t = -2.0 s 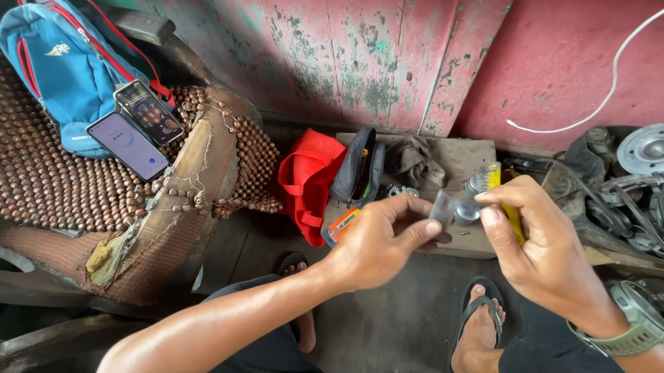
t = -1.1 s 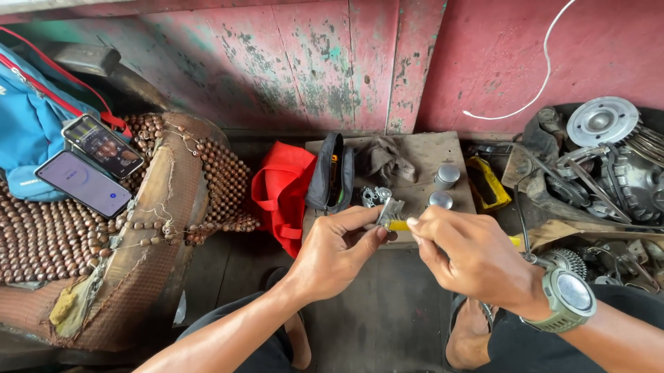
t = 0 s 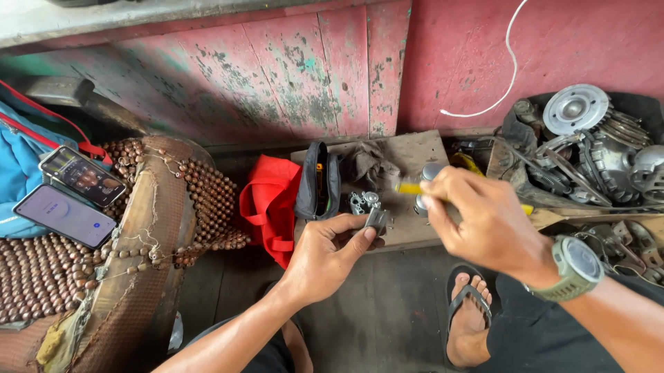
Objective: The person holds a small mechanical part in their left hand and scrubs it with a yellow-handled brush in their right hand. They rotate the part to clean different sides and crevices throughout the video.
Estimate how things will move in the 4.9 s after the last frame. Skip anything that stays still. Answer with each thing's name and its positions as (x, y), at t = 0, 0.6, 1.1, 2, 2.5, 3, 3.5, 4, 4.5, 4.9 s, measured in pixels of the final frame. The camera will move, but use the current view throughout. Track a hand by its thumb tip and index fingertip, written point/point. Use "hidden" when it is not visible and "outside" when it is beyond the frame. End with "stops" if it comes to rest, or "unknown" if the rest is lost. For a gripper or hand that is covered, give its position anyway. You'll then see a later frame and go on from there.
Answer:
yellow-handled wire brush: (415, 189) (420, 193) (396, 224) (404, 227) (419, 205) (404, 219) (399, 218) (396, 216) (415, 210) (405, 220)
left hand: (372, 230)/(379, 220) (376, 221)/(389, 206) (374, 230)/(384, 202) (377, 231)/(389, 207) (382, 233)/(389, 205) (381, 232)/(379, 205) stops
right hand: (428, 197)/(432, 204) (431, 199)/(432, 204) (409, 224)/(411, 229) (419, 224)/(424, 234) (436, 206)/(438, 216) (414, 231)/(422, 238) (408, 230)/(417, 237) (404, 235)/(413, 231) (427, 221)/(438, 236) (419, 230)/(431, 244)

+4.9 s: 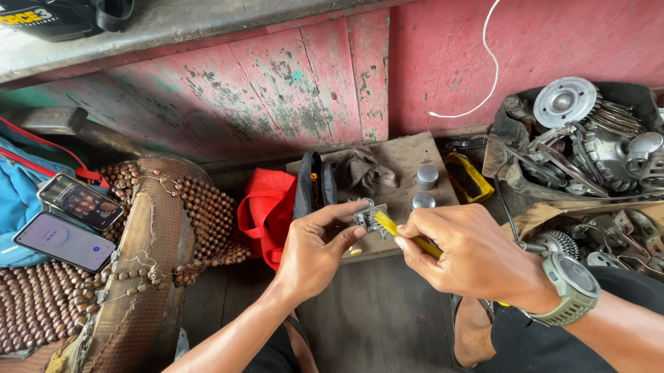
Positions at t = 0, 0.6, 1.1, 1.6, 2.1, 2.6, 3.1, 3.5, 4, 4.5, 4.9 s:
small flat metal part: (369, 217) (367, 215) (374, 211) (367, 210) (367, 209) (367, 207) (367, 200) (364, 200) (364, 207) stops
yellow-handled wire brush: (390, 225) (385, 218) (403, 200) (388, 212) (383, 210) (382, 211) (397, 203) (387, 206) (386, 213) (394, 208) (388, 217)
left hand: (366, 231)/(367, 206) (368, 229)/(368, 207) (366, 228)/(367, 204) (364, 226)/(364, 203) (367, 227)/(362, 208) (368, 225)/(363, 207) (363, 218)/(360, 199) (365, 218)/(360, 202) (366, 228)/(349, 222) (369, 226)/(359, 185) (370, 228)/(364, 192)
right hand: (405, 234)/(417, 248) (400, 227)/(416, 244) (412, 212)/(432, 222) (400, 232)/(410, 232) (394, 226)/(408, 233) (393, 231)/(410, 235) (418, 217)/(418, 219) (406, 217)/(406, 219) (406, 226)/(406, 228) (414, 218)/(420, 224) (407, 226)/(415, 235)

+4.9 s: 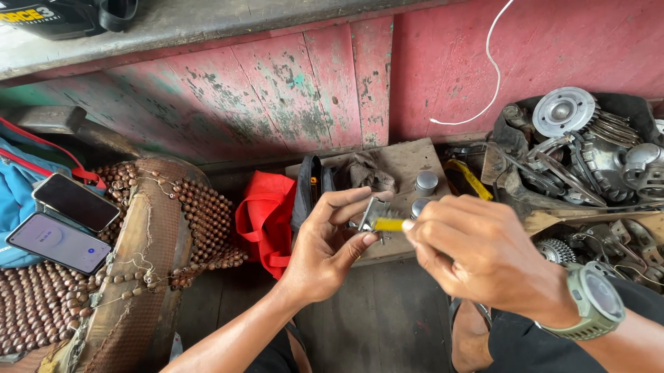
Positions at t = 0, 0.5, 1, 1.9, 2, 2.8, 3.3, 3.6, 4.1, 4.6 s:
yellow-handled wire brush: (393, 225) (399, 220) (396, 225) (399, 217) (405, 211) (403, 212) (396, 222) (399, 225) (406, 220) (397, 223)
right hand: (412, 234)/(419, 243) (418, 229)/(424, 237) (417, 236)/(425, 242) (417, 228)/(429, 231) (424, 224)/(436, 227) (425, 222)/(436, 231) (414, 226)/(428, 235) (416, 233)/(436, 241) (429, 229)/(432, 231) (416, 232)/(424, 235)

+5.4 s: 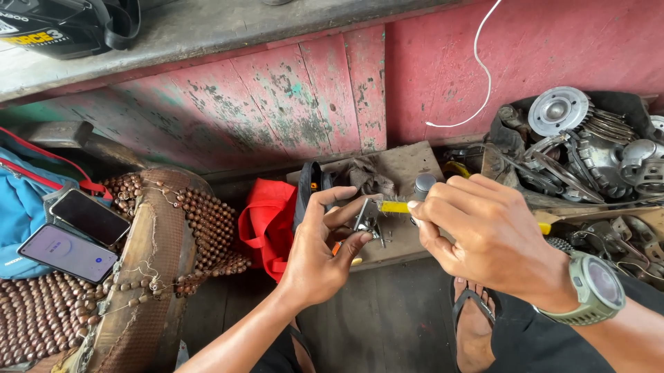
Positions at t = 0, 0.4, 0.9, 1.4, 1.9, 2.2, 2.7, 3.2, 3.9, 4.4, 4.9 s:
yellow-handled wire brush: (399, 207) (390, 211) (392, 214) (386, 226) (403, 205) (392, 213) (402, 207) (386, 223) (384, 219) (395, 202) (386, 215)
left hand: (366, 235)/(353, 199) (365, 235)/(355, 198) (364, 235)/(354, 200) (365, 240)/(356, 202) (367, 236)/(353, 199) (366, 238)/(356, 199) (366, 231)/(368, 192) (372, 237)/(370, 198) (368, 233)/(368, 193) stops
right hand: (420, 209)/(430, 221) (408, 216)/(416, 224) (410, 216)/(423, 228) (407, 233)/(412, 236) (426, 211)/(427, 214) (408, 219)/(412, 219) (405, 218)/(400, 198) (394, 234)/(405, 233) (392, 231)/(402, 229) (403, 215)/(410, 210) (393, 229)/(403, 227)

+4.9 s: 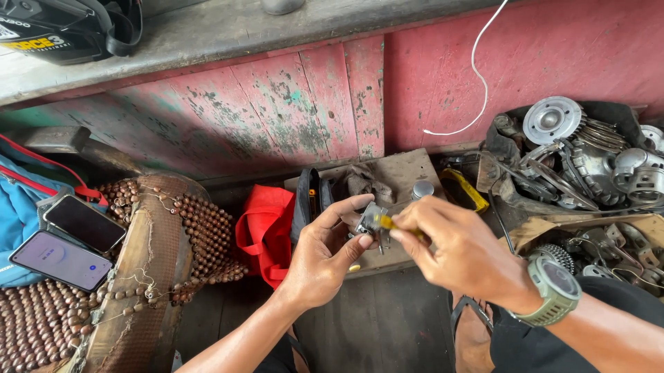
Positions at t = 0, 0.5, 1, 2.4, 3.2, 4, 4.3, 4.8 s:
left hand: (370, 238)/(370, 199) (370, 236)/(371, 198) (369, 236)/(372, 207) (366, 228)/(372, 206) (366, 228)/(369, 211) (362, 223)/(361, 206) stops

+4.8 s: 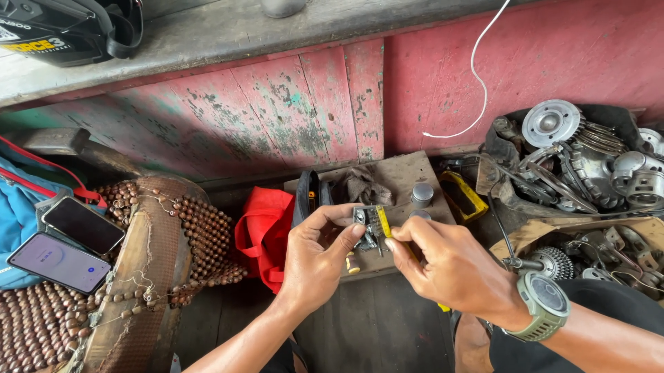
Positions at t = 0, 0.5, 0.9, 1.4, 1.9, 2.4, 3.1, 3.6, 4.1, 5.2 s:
right hand: (393, 246)/(407, 246) (394, 249)/(406, 247) (392, 242)/(409, 249) (393, 231)/(403, 241) (394, 232)/(412, 247) (395, 237)/(414, 249) (399, 242)/(416, 250) (399, 243)/(413, 247) (400, 239)/(417, 246) (399, 234)/(420, 255)

